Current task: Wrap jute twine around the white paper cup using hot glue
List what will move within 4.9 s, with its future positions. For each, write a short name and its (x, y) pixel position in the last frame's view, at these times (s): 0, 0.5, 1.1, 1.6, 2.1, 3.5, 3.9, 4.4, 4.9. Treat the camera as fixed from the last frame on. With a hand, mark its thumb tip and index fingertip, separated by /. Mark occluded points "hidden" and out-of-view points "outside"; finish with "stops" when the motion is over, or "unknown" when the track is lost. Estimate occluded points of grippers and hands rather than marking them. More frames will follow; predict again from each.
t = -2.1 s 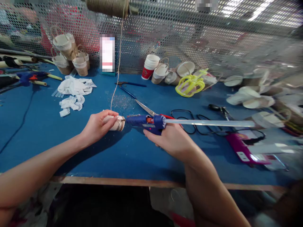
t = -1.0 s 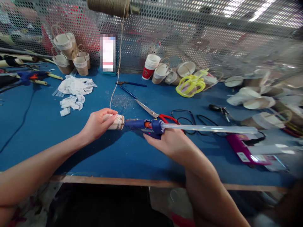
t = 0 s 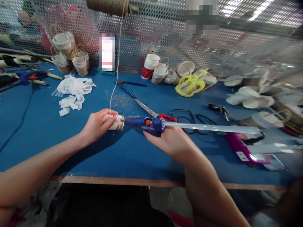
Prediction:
white printed paper cup: (115, 122) (115, 123) (115, 123) (115, 123) (115, 123) (118, 125) stops
blue hot glue gun: (147, 124) (148, 125) (148, 125) (148, 126) (148, 126) (156, 103) (158, 105) stops
jute twine strand: (116, 85) (116, 85) (116, 85) (116, 85) (116, 85) (116, 85) (123, 86) (136, 87) (137, 90)
left hand: (116, 117)/(117, 116) (116, 117)/(117, 116) (116, 117)/(117, 117) (116, 118)/(117, 116) (116, 118)/(117, 117) (116, 126)/(122, 123) (119, 126)/(124, 120) (119, 123)/(122, 116) (119, 123)/(122, 116)
right hand: (147, 131)/(147, 131) (146, 132)/(149, 134) (145, 131)/(148, 134) (145, 131)/(150, 135) (146, 132)/(150, 136) (152, 100)/(154, 106) (116, 106)/(114, 110) (129, 100)/(129, 107) (130, 101)/(131, 108)

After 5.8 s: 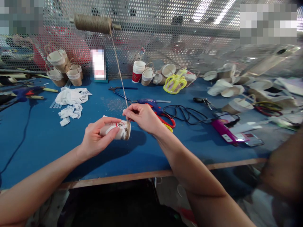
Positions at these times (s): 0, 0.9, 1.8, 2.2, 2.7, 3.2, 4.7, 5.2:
white printed paper cup: (117, 129) (116, 129) (112, 122) (114, 122) (118, 129) (117, 130) (117, 128) (115, 122)
jute twine strand: (125, 96) (123, 99) (113, 99) (115, 98) (125, 97) (127, 98) (122, 98) (122, 96)
left hand: (117, 128)/(120, 123) (117, 122)/(118, 119) (112, 116)/(114, 113) (113, 119)/(115, 114) (119, 123)/(120, 121) (119, 122)/(120, 121) (116, 127)/(119, 123) (119, 124)/(116, 110)
right hand: (120, 112)/(124, 117) (121, 115)/(124, 121) (121, 124)/(123, 126) (125, 114)/(125, 116) (124, 112)/(124, 114) (125, 110)/(126, 114) (120, 115)/(123, 119) (120, 113)/(121, 115)

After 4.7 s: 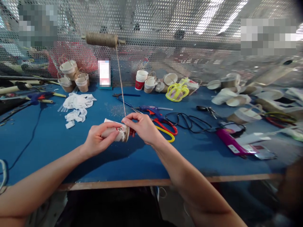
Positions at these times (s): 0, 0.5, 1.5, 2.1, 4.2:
white printed paper cup: (118, 132) (116, 127) (115, 125) (117, 125) (116, 131)
jute twine strand: (124, 104) (124, 102) (122, 103) (123, 102) (102, 104)
left hand: (117, 131)/(120, 127) (120, 128)/(118, 116) (121, 128)/(120, 116) (124, 128)/(122, 120) (121, 134)/(120, 120)
right hand: (121, 120)/(124, 124) (121, 118)/(123, 120) (120, 120)/(122, 120) (121, 121)/(124, 122) (112, 142)/(106, 136)

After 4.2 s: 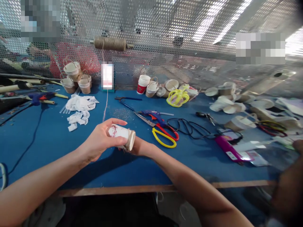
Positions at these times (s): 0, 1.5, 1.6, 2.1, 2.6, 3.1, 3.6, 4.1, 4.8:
blue hot glue gun: (154, 115) (153, 115) (154, 115) (151, 119) (147, 131) (148, 134) (148, 136) (147, 132) (147, 131)
left hand: (127, 141)/(125, 125) (122, 128)/(121, 128) (121, 127)/(121, 127) (121, 129)/(119, 128) (120, 129)/(119, 128) (120, 128)/(118, 128) (119, 129)/(118, 128) (120, 131)/(119, 129) (120, 133)/(121, 130)
right hand: (115, 146)/(110, 140) (156, 121)/(157, 122) (156, 120)/(157, 120) (145, 127)/(144, 128) (144, 136)/(149, 139) (145, 139)/(149, 141) (151, 138)/(148, 143) (145, 136)/(150, 140) (146, 136)/(149, 138)

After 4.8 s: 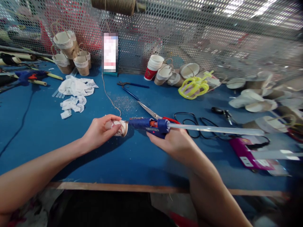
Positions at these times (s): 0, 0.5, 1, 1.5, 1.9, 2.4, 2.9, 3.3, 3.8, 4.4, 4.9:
blue hot glue gun: (151, 125) (153, 127) (152, 129) (152, 130) (151, 133) (152, 130) (150, 123) (152, 129) (152, 130) (151, 124) (151, 133)
right hand: (149, 131)/(152, 134) (150, 133)/(153, 136) (152, 133)/(150, 137) (155, 136)/(150, 139) (155, 137)/(150, 140) (155, 135)/(151, 138) (148, 130)/(151, 133) (153, 135)/(150, 137) (151, 136)/(151, 137) (148, 129)/(152, 134) (151, 138)/(151, 139)

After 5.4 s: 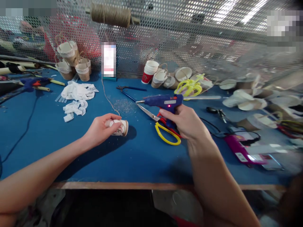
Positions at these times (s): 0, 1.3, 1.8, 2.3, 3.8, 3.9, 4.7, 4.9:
white printed paper cup: (118, 127) (123, 136) (120, 135) (121, 137) (120, 136) (120, 136) (118, 134) (118, 133)
jute twine strand: (107, 99) (120, 108) (124, 102) (123, 103) (113, 115) (113, 115) (107, 107) (107, 107)
left hand: (121, 124)/(120, 121) (126, 136)/(127, 126) (126, 130)/(124, 124) (127, 132)/(125, 128) (124, 133)/(124, 129) (124, 131)/(123, 128) (122, 123)/(122, 121) (122, 124)/(121, 119)
right hand: (159, 109)/(161, 108) (131, 114)/(132, 119) (136, 113)/(136, 115) (133, 113)/(134, 114) (125, 122)/(126, 124) (125, 122)/(126, 124) (124, 124)/(124, 125) (125, 125)/(124, 125)

